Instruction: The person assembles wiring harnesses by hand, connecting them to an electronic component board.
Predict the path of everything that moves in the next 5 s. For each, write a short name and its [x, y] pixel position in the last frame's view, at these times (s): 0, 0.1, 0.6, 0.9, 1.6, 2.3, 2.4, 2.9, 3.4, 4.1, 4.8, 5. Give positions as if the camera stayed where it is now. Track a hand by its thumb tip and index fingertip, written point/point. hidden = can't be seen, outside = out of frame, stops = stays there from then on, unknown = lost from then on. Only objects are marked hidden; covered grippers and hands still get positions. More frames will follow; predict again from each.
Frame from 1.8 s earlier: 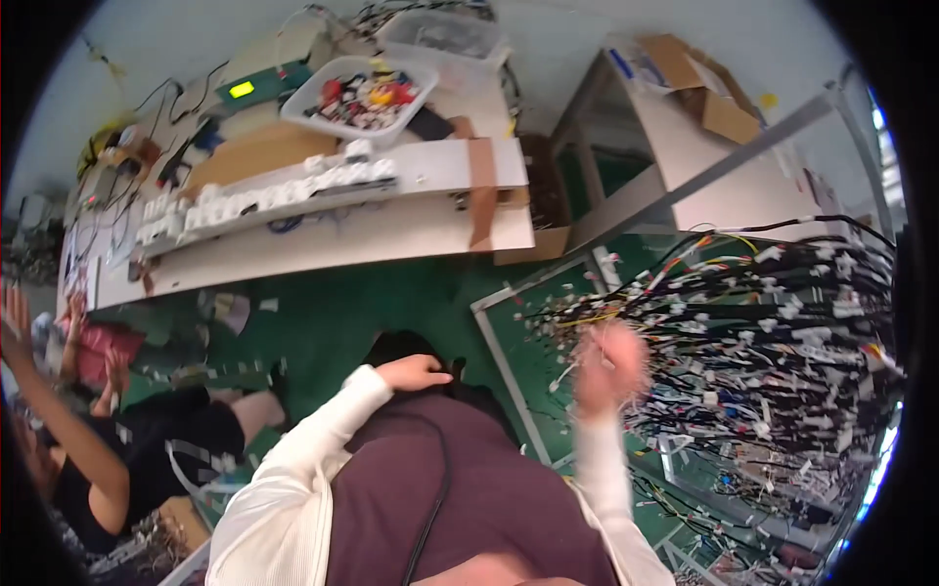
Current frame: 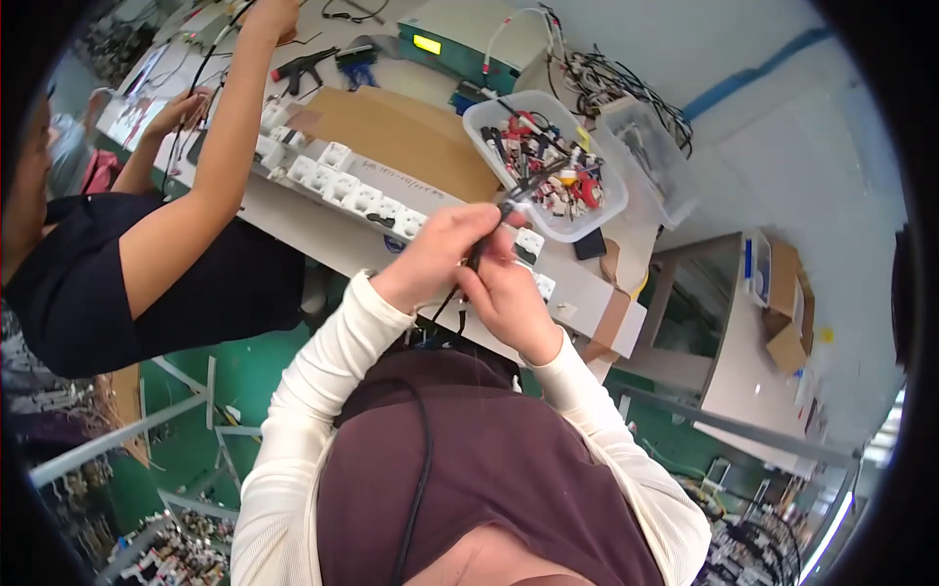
black wiring harness with white connectors: [506, 212] [487, 188] [415, 171] [389, 184] [322, 226] [336, 227] [338, 226] [360, 216] [437, 183] [430, 167] [442, 171] [441, 172]
left hand: [487, 207]/[516, 221] [448, 185]/[471, 219] [341, 192]/[352, 221] [316, 209]/[328, 237] [299, 293]/[301, 311] [311, 294]/[314, 312] [313, 293]/[317, 311] [345, 269]/[353, 286] [416, 256]/[419, 260] [332, 148]/[357, 146] [321, 209]/[325, 197] [320, 216]/[323, 203]
right hand: [461, 277]/[471, 283] [461, 299]/[468, 302] [494, 127]/[509, 120] [438, 138]/[444, 152] [307, 174]/[315, 170] [310, 182]/[320, 173] [310, 176]/[322, 168] [311, 166]/[312, 139] [454, 223]/[448, 212] [348, 223]/[347, 239] [366, 241]/[359, 235] [363, 235]/[356, 230]

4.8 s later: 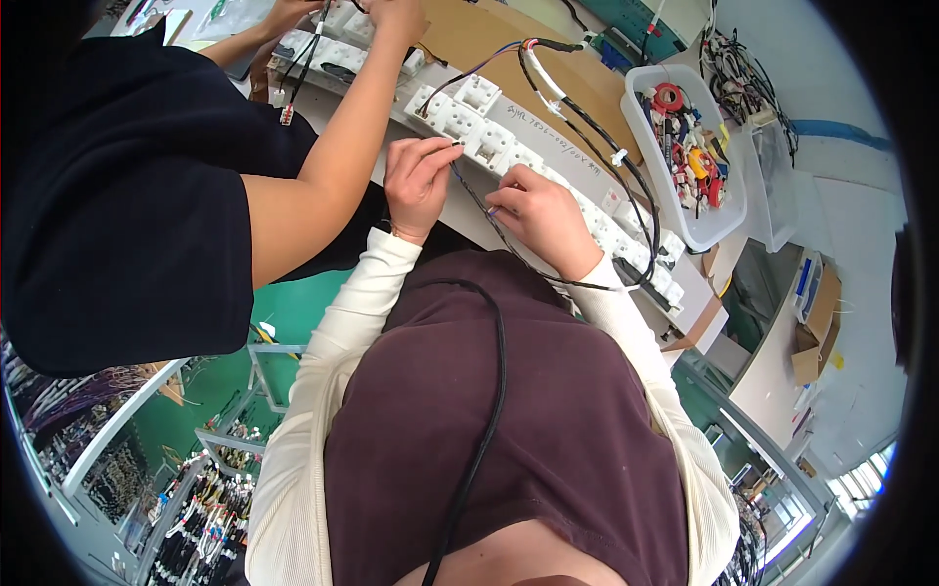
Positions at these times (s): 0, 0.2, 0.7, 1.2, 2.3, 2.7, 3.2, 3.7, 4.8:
black wiring harness with white connectors: [619, 158] [620, 161] [622, 157] [624, 159] [707, 221] [676, 184] [620, 188] [623, 213] [622, 196]
left hand: [446, 159]/[459, 150] [443, 168]/[455, 157] [443, 149]/[450, 134] [464, 141]/[453, 126] [567, 244]/[557, 260] [486, 235]/[474, 256] [462, 267]/[453, 275] [466, 271]/[455, 280] [473, 266]/[458, 275]
right hand: [505, 212]/[499, 205] [506, 207]/[501, 201] [487, 123]/[482, 107] [479, 107]/[486, 89] [749, 217]/[743, 188] [558, 294]/[548, 271] [528, 176]/[531, 161] [520, 177]/[527, 167] [527, 171]/[520, 161]

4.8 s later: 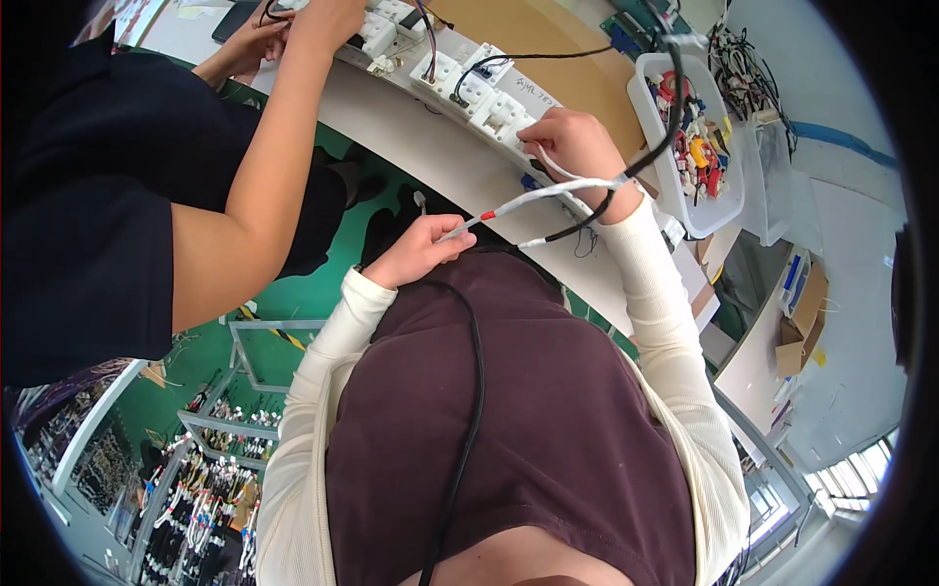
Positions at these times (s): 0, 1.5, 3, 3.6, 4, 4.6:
black wiring harness with white connectors: [628, 176] [620, 101] [618, 78] [583, 37] [614, 57] [589, 44]
left hand: [471, 239]/[455, 249] [446, 218]/[457, 226] [474, 142]/[485, 141] [458, 198]/[468, 201] [467, 152]/[491, 166] [458, 118]/[462, 131]
right hand: [532, 144]/[525, 133] [521, 137]/[538, 113] [502, 197]/[503, 142] [496, 140]/[490, 119] [491, 127]/[526, 97] [487, 121]/[508, 86]

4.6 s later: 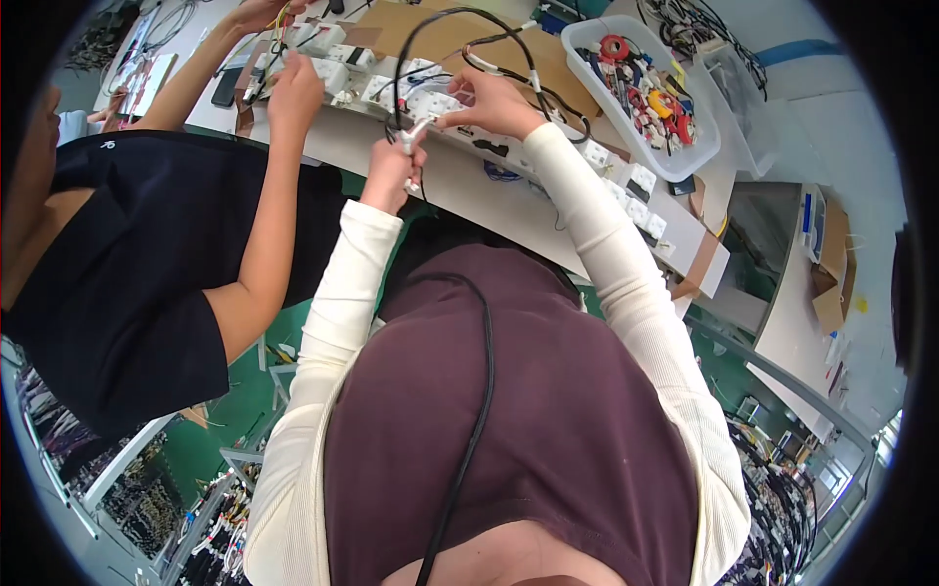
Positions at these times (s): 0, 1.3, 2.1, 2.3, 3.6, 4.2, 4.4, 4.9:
black wiring harness with white connectors: [506, 32] [565, 99] [557, 115] [553, 114] [533, 106] [522, 73] [518, 74] [525, 81]
left hand: [413, 125]/[421, 137] [452, 140]/[472, 150] [542, 239]/[545, 222] [528, 221]/[526, 205] [485, 209]/[505, 209] [507, 212]/[507, 197] [509, 220]/[513, 216] [448, 237]/[445, 243]
right hand: [439, 123]/[454, 90] [565, 198]/[569, 180] [568, 220]/[561, 214] [535, 219]/[536, 215] [538, 166]/[536, 160] [542, 201]/[543, 180] [519, 216]/[522, 205] [553, 192]/[554, 185]

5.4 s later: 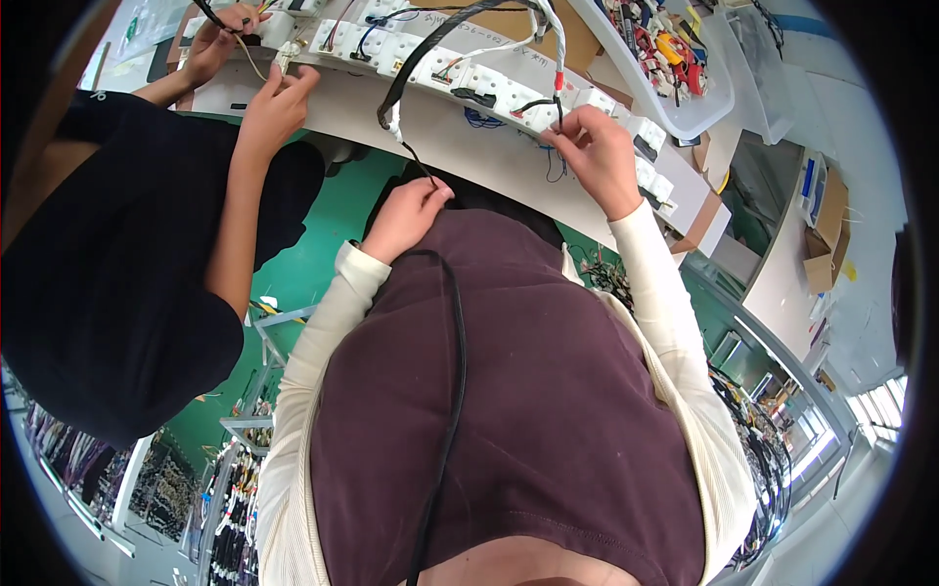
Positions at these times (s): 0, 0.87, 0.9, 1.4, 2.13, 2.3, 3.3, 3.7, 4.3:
black wiring harness with white connectors: [491, 9] outside outside outside outside outside outside outside outside
left hand: [445, 187]/[446, 185] [542, 128]/[532, 156] [544, 126]/[533, 155] [537, 118]/[537, 140] [507, 126]/[528, 165] [504, 87]/[554, 139] [598, 148]/[600, 115] [607, 145]/[607, 127] [619, 156]/[615, 147]
right hand: [548, 139]/[566, 132] [554, 132]/[565, 100] [556, 133]/[565, 100] [560, 120]/[555, 98] [598, 150]/[584, 123] [603, 221]/[586, 240] [608, 174]/[606, 186] [630, 147]/[617, 147] [664, 98]/[639, 102]

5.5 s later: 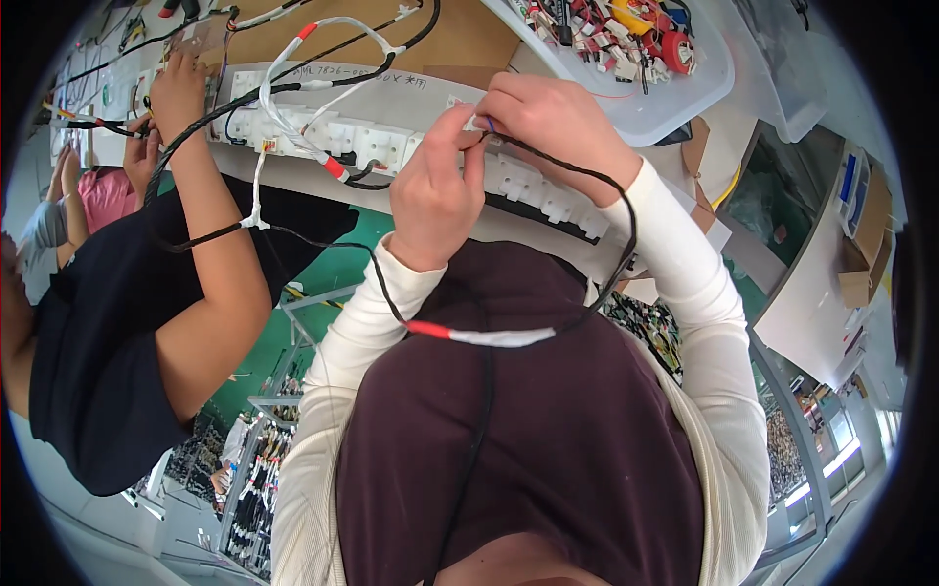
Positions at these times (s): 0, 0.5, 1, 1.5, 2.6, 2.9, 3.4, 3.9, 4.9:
black wiring harness with white connectors: [279, 88] [254, 92] [299, 58] [308, 41] [440, 68] [246, 205] [291, 220] [436, 564] hidden
left hand: [474, 142]/[460, 109] [477, 143]/[488, 121] [495, 158]/[488, 114] [366, 243]/[342, 210] [186, 45]/[198, 32] [156, 256]/[200, 206] [133, 47]/[145, 49] outside/[328, 578] [580, 326]/[587, 318]
right hand: [497, 127]/[494, 112] [504, 139]/[491, 120] [507, 146]/[503, 104] [644, 238]/[670, 216] [413, 112]/[452, 27] [293, 405]/[287, 341] [337, 425]/[323, 405] outside [616, 466]/[622, 470]

